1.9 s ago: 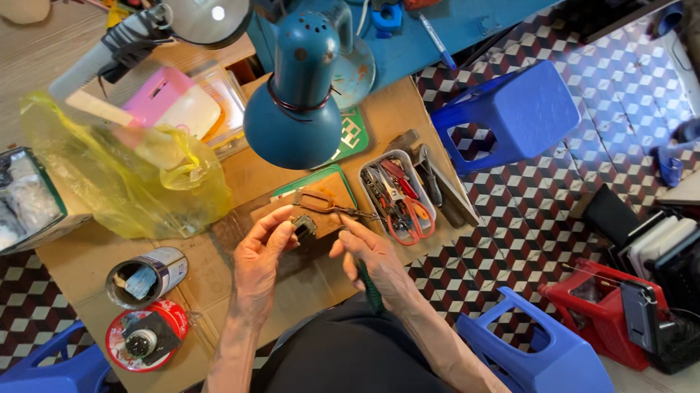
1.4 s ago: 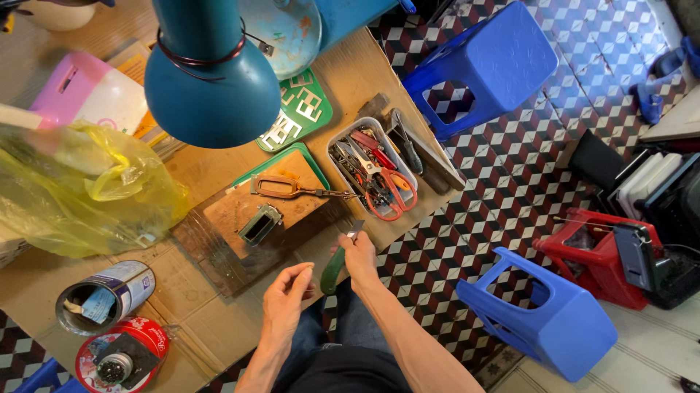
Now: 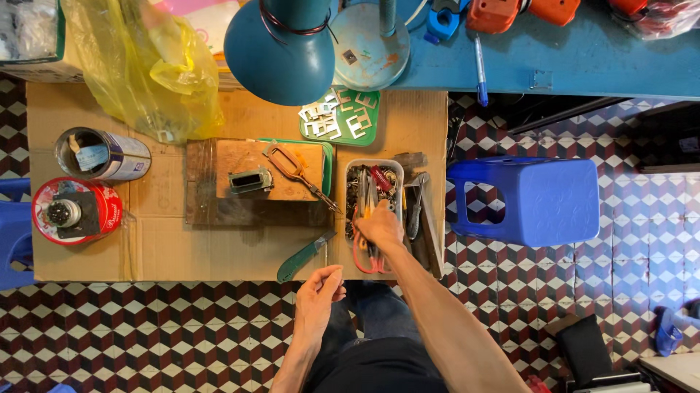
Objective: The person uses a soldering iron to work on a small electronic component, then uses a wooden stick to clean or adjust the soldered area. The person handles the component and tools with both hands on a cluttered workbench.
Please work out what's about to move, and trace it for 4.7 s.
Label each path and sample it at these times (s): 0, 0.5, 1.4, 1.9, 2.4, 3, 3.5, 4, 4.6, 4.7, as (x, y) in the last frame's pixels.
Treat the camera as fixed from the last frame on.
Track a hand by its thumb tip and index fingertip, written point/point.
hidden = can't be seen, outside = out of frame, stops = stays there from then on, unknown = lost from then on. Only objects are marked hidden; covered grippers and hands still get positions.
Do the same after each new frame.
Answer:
bunch of red-handled scissors and pliers: (370, 218) (372, 219) (372, 212) (403, 224) (413, 222) (405, 218) (410, 218) (393, 202) (368, 185) (368, 185)
left hand: (336, 273)/(341, 269) (334, 254)/(338, 251) (334, 259)/(338, 256) (334, 258)/(339, 256) (345, 252)/(347, 252) (364, 217)/(360, 216) (369, 222)/(368, 224) (368, 219)/(371, 223) (359, 211)/(365, 210) (357, 213)/(364, 211)
right hand: (360, 221)/(383, 209) (363, 213)/(381, 210) (356, 207)/(372, 206) (393, 216)/(401, 217) (405, 213)/(419, 211) (402, 211)/(411, 203) (408, 208)/(413, 198) (389, 185)/(391, 175) (395, 216)/(378, 225) (381, 225)/(372, 225)

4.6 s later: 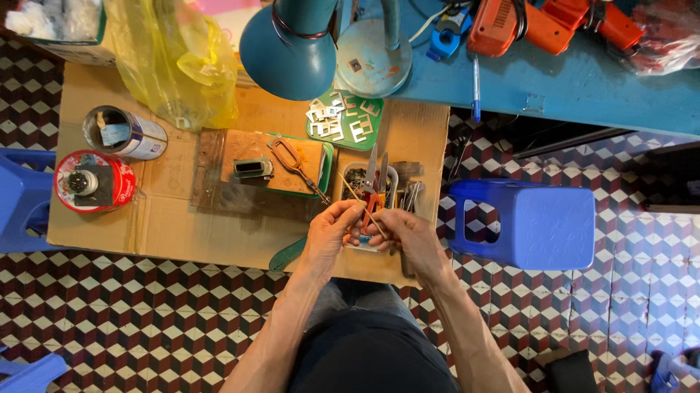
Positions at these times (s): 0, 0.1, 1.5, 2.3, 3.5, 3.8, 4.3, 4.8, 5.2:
thin wooden stick: (363, 207) (358, 202) (279, 178) (261, 132) (256, 146) (253, 161) (227, 144) (238, 162) (242, 162)
left hand: (358, 207)/(364, 208) (356, 208)/(363, 207) (219, 144)/(227, 136) (242, 131)/(254, 125) (252, 140)/(267, 147) (250, 145)/(267, 155) (218, 141)/(222, 144) (232, 163)/(233, 162) (234, 164)/(235, 163)
right hand: (391, 215)/(375, 223) (377, 221)/(368, 221) (283, 153)/(288, 145) (259, 143)/(266, 137) (285, 129)/(281, 128) (290, 132)/(285, 137) (301, 156)/(296, 158) (282, 167)/(278, 170) (283, 172)/(279, 174)

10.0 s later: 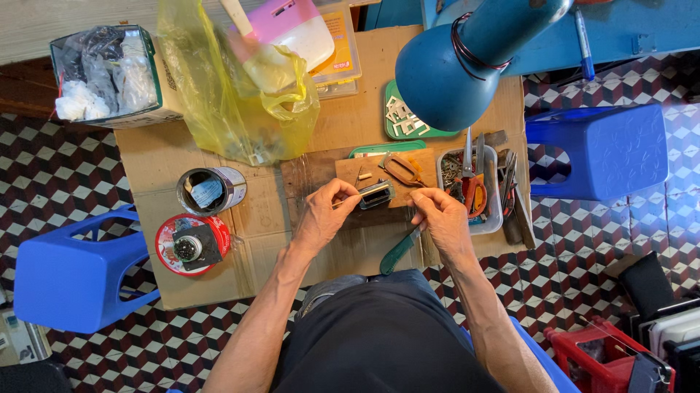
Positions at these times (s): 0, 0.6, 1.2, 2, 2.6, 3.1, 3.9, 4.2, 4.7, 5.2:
green-handled utility knife: (401, 249) (401, 249) (394, 257) (416, 301) (411, 293) (413, 295) (395, 297) (390, 294) (405, 292) (404, 289)
thin wooden stick: (361, 194) (362, 192) (381, 212) (389, 233) (374, 240) (376, 240) (374, 227) (353, 192) (361, 191) (362, 191)
left hand: (358, 199)/(352, 196) (357, 199)/(356, 198) (368, 224)/(372, 226) (373, 241)/(377, 241) (362, 228)/(375, 234) (352, 217)/(372, 225) (360, 233)/(361, 229) (340, 199)/(336, 196) (353, 196)/(349, 192) (356, 195)/(348, 193)
right hand: (419, 197)/(411, 198) (431, 226)/(423, 230) (399, 239)/(416, 239) (404, 263)/(394, 226) (402, 259)/(387, 230) (407, 259)/(389, 230) (378, 259)/(373, 227) (377, 259)/(373, 229) (392, 257)/(387, 232) (392, 255)/(386, 232)

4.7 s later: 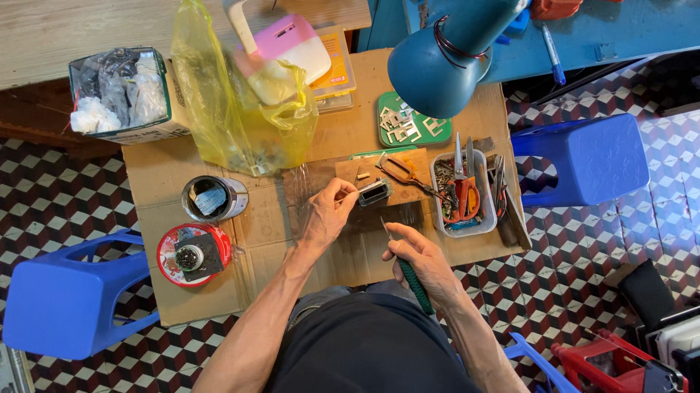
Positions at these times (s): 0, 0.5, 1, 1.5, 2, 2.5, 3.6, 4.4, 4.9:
green-handled utility knife: (409, 274) (408, 273) (407, 269) (400, 268) (399, 271) (403, 271) (408, 276) (430, 291) (418, 244)
thin wooden stick: (362, 190) (362, 190) (367, 194) (381, 210) (380, 219) (385, 221) (394, 230) (393, 232) (396, 239)
left hand: (355, 194)/(351, 192) (357, 194)/(350, 193) (359, 199)/(355, 198) (368, 216)/(368, 214) (370, 227)/(370, 221) (375, 233)/(376, 228) (380, 237)/(384, 241) (381, 237)/(381, 236) (389, 244)/(390, 238)
right hand: (395, 244)/(388, 226) (394, 243)/(387, 228) (397, 230)/(386, 214) (387, 229)/(375, 211) (387, 236)/(375, 216) (391, 239)/(381, 219) (397, 244)/(384, 236) (414, 241)/(409, 225) (400, 244)/(408, 249)

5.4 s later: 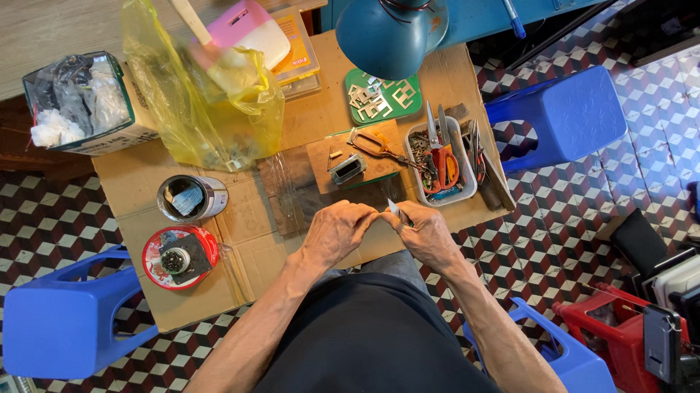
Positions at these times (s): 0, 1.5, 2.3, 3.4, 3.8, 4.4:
green-handled utility knife: (400, 215) (421, 256) (400, 236) (405, 160) (404, 159) (401, 155)
thin wooden stick: (381, 214) (411, 202) (344, 161) (378, 114) (376, 116) (371, 114)
left hand: (375, 219)/(372, 217) (410, 214)/(418, 210) (335, 159)/(337, 154) (372, 119)/(371, 113) (373, 123)/(374, 121) (371, 122)/(370, 121)
right hand: (385, 217)/(387, 219) (424, 203)/(419, 219) (412, 186)/(384, 184) (400, 114)/(378, 107) (401, 116)/(380, 112) (395, 109)/(370, 108)

